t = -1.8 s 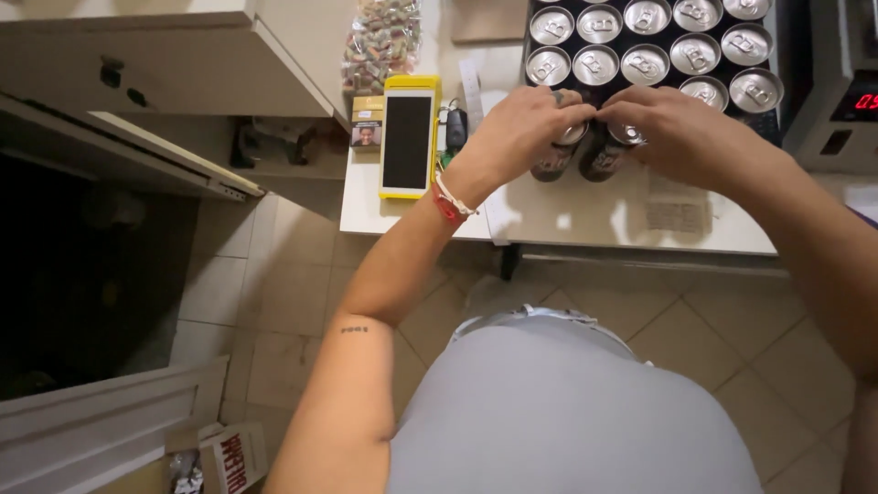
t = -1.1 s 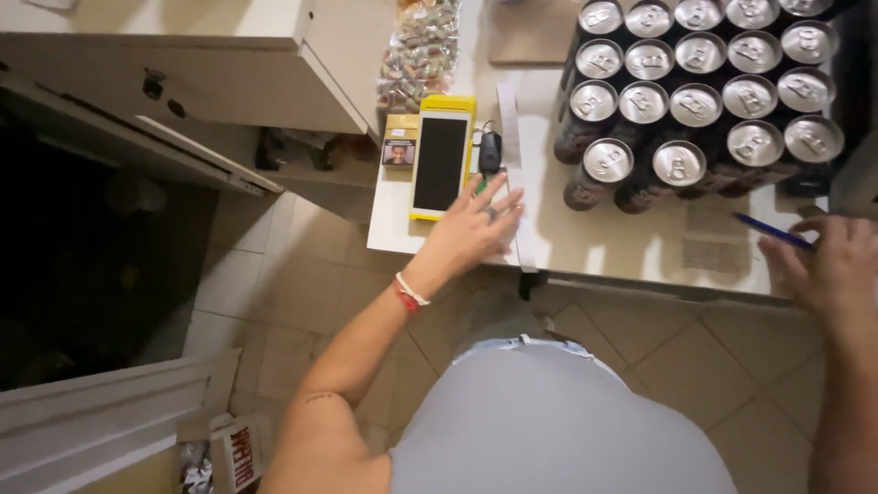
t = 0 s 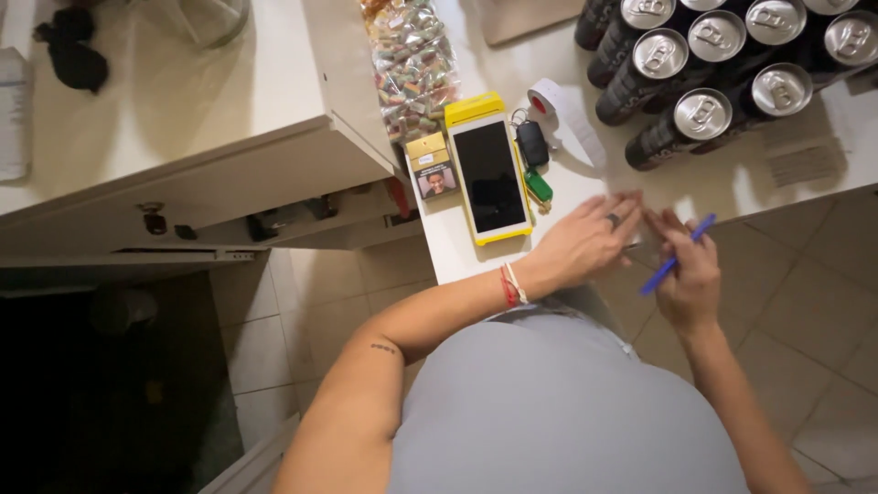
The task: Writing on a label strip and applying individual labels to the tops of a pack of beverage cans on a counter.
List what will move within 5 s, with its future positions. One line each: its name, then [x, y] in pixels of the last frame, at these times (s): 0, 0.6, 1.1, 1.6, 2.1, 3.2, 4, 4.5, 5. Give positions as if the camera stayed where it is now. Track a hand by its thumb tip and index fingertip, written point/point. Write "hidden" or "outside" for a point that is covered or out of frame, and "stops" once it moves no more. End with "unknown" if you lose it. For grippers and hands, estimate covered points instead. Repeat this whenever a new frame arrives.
blue pen: [678, 254] [700, 269] [708, 265] [674, 199] [648, 179] [644, 182] [643, 180] [641, 168] [635, 172]
white label roll with trailing strip: [562, 118] [575, 123] [565, 122] [544, 133] stops
left hand: [628, 265]/[641, 203] [623, 261]/[630, 182] [619, 256]/[625, 187] [597, 266]/[622, 207] [597, 266]/[600, 219] [592, 264]/[598, 221] stops
right hand: [670, 244]/[659, 227] [692, 255]/[671, 236] [695, 254]/[683, 229] [615, 184]/[636, 181] [600, 172]/[603, 175] [597, 178]/[601, 183] [606, 177]/[607, 186] [595, 167]/[599, 172] [590, 173]/[592, 175]

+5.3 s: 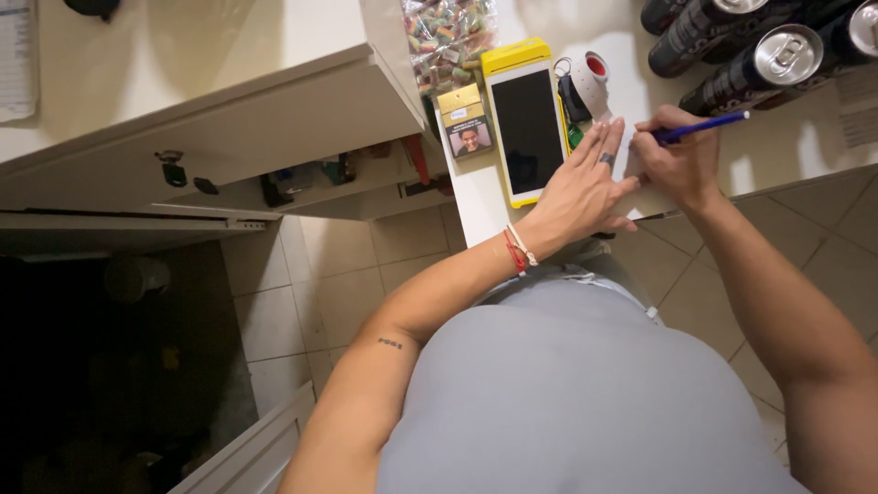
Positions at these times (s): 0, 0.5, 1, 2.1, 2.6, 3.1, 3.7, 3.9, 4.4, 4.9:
blue pen: [693, 129] [691, 129] [690, 130] [720, 190] [722, 199] outside outside outside outside outside
white label roll with trailing strip: [591, 80] [589, 81] [590, 80] [589, 84] [584, 87] [636, 94] stops
small white label: hidden hidden hidden hidden hidden [814, 182] outside hidden hidden hidden
left hand: [634, 228]/[637, 180] [633, 229]/[634, 180] [632, 228]/[639, 177] [655, 163]/[638, 140] [651, 137]/[638, 141] [828, 185]/[787, 188] outside [871, 130]/outside [836, 53]/outside [811, 45]/outside
right hand: [634, 131]/[638, 130] [644, 130]/[645, 138] [646, 126]/[648, 137] [677, 176]/[679, 151] [688, 178]/[688, 170] [833, 159]/[831, 151] outside outside outside [867, 66]/outside

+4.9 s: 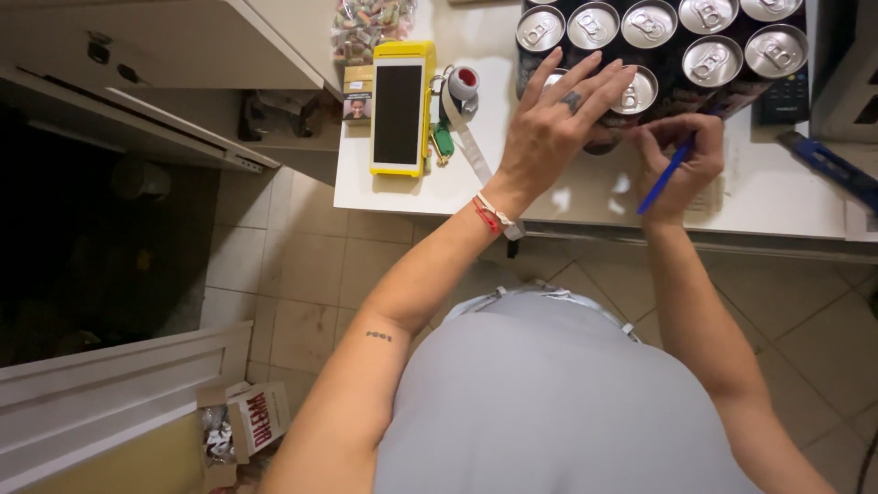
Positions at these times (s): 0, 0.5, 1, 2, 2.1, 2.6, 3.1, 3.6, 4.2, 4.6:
blue pen: [667, 174] [598, 194] [606, 188] [528, 165] [527, 166] [537, 191] [618, 188] [616, 180] [611, 172] [656, 186]
black beverage can: [554, 88] [558, 101] [588, 89] [592, 91] [592, 91] [592, 91] [592, 91] [592, 91] [591, 94] [597, 82]
black beverage can: [624, 104] [624, 99] [642, 87] stops
small white label: hidden hidden hidden [486, 159] [489, 157] [495, 165] [562, 178] hidden hidden hidden
left hand: [584, 88]/[629, 67] [551, 142]/[530, 107] [550, 131]/[552, 93] [484, 168]/[486, 157] [485, 165]/[487, 157] [492, 168]/[483, 158] [550, 169]/[544, 175] [543, 138]/[547, 112] [562, 96]/[588, 81] [598, 111]/[591, 82]
right hand: [633, 121]/[666, 132] [587, 171]/[590, 156] [600, 160]/[597, 158] [491, 168]/[506, 154] [494, 169]/[507, 156] [507, 166]/[523, 160] [567, 172]/[593, 165] [579, 126]/[598, 153] [604, 124]/[605, 143] [643, 140]/[655, 154]

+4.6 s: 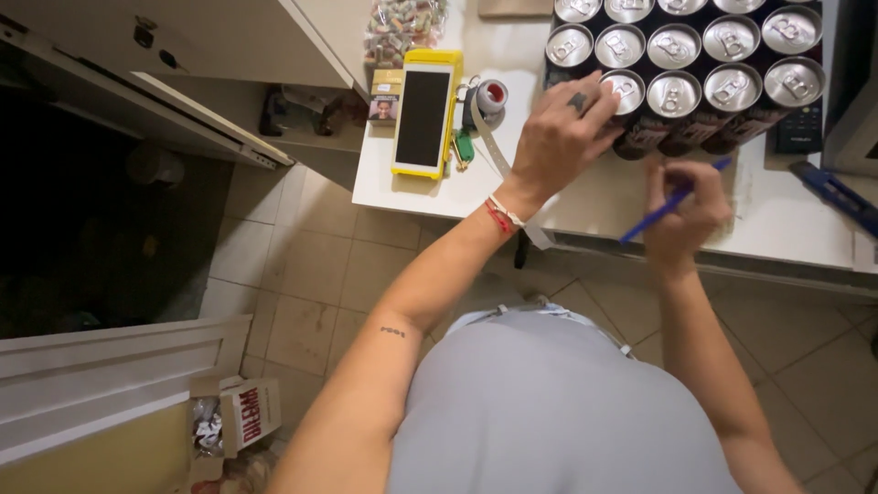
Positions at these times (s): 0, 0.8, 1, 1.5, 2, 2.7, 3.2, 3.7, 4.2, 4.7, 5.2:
blue pen: [672, 203] outside outside outside outside outside outside outside outside outside [750, 64]
black beverage can: hidden hidden hidden hidden hidden hidden hidden hidden hidden outside [506, 48]
black beverage can: hidden hidden hidden hidden hidden hidden hidden outside outside outside [671, 89]
black beverage can: hidden hidden hidden hidden hidden hidden hidden outside outside outside [720, 144]
left hand: [619, 128]/[616, 98] outside outside outside outside outside outside outside outside outside [491, 50]/outside
right hand: [662, 157]/[673, 172] outside outside outside outside outside outside outside outside outside [711, 123]/[705, 21]

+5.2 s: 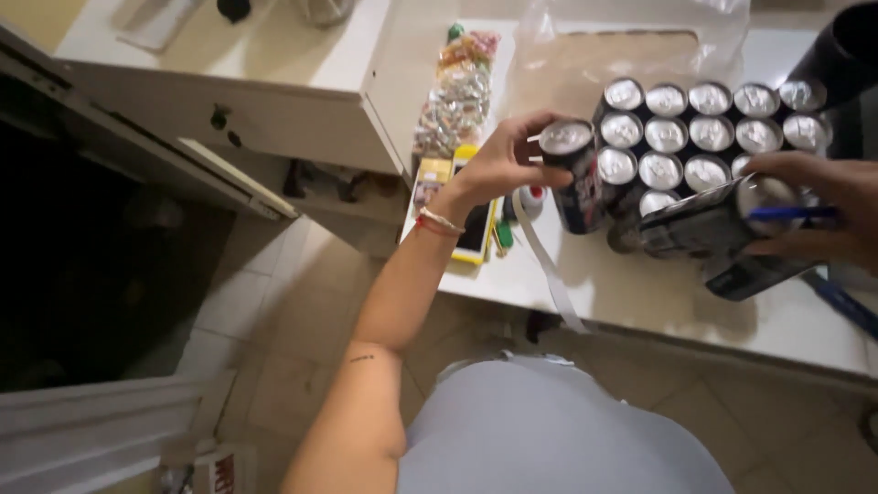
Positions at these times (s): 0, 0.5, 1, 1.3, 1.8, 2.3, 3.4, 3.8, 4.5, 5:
blue pen: [793, 213] [690, 292] [719, 285] [767, 265] [739, 250] hidden [587, 326] [534, 304] [530, 331] [539, 331]
white label roll with trailing strip: [528, 202] [528, 202] [528, 202] [528, 202] [528, 202] [528, 202] [539, 223] [539, 206] [543, 185] [542, 187]
black beverage can: [573, 174] [602, 275] [602, 259] [603, 249] [619, 261] [609, 254] stops
black beverage can: [716, 220] [665, 291] [679, 274] [672, 270] [662, 267] stops
black beverage can: [761, 270] [699, 328] [715, 332] [744, 305] [713, 278] stops
left hand: [570, 183]/[585, 126] [590, 295]/[632, 271] [676, 310]/[695, 240] [674, 281]/[692, 250] [670, 293]/[677, 242] [492, 300]/[495, 298] [517, 309]/[544, 289] [506, 307]/[535, 265] [510, 287]/[552, 241] [500, 318]/[539, 278]
right hand: [757, 255]/[750, 172] [676, 316]/[686, 271] [704, 323]/[738, 276] [723, 308]/[792, 292] [694, 306]/[741, 276] [873, 318]/[828, 309] [570, 280]/[564, 277] [534, 270]/[532, 264] [533, 300]/[531, 287] [541, 301]/[538, 287]

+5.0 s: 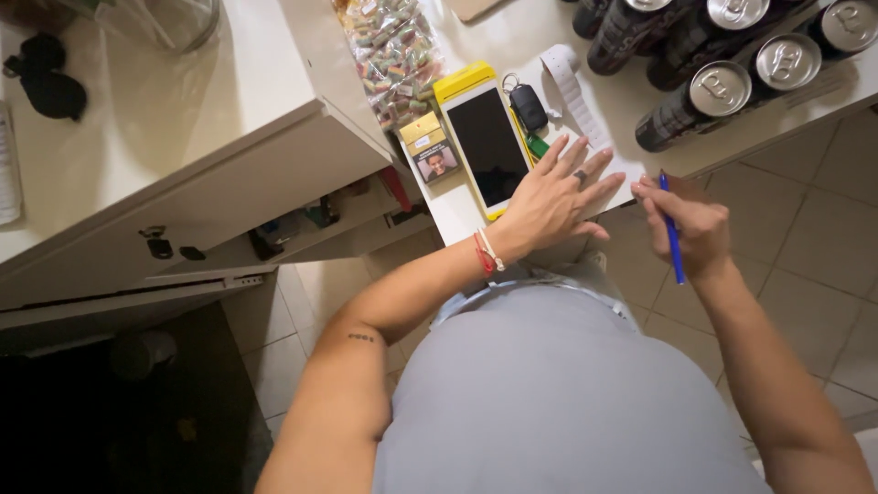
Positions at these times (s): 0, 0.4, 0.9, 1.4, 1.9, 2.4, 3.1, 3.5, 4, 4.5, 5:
blue pen: [671, 228] [672, 227] [660, 133] [637, 135] [639, 136] [640, 135] [648, 128] [629, 126] stops
white label roll with trailing strip: [564, 74] [546, 78] [535, 83] stops
left hand: [608, 240]/[625, 173] [607, 231]/[611, 159] [603, 233]/[607, 165] [592, 245]/[596, 181] [591, 245]/[596, 182] [590, 244]/[594, 182] [586, 243]/[600, 177] [586, 242]/[592, 182] stops
right hand: [650, 196]/[637, 184] [644, 180]/[633, 150] [605, 130]/[610, 128] [602, 139]/[601, 145] [605, 139]/[601, 144] [604, 137]/[601, 143] [610, 129]/[606, 135] [596, 132]/[590, 132] stops

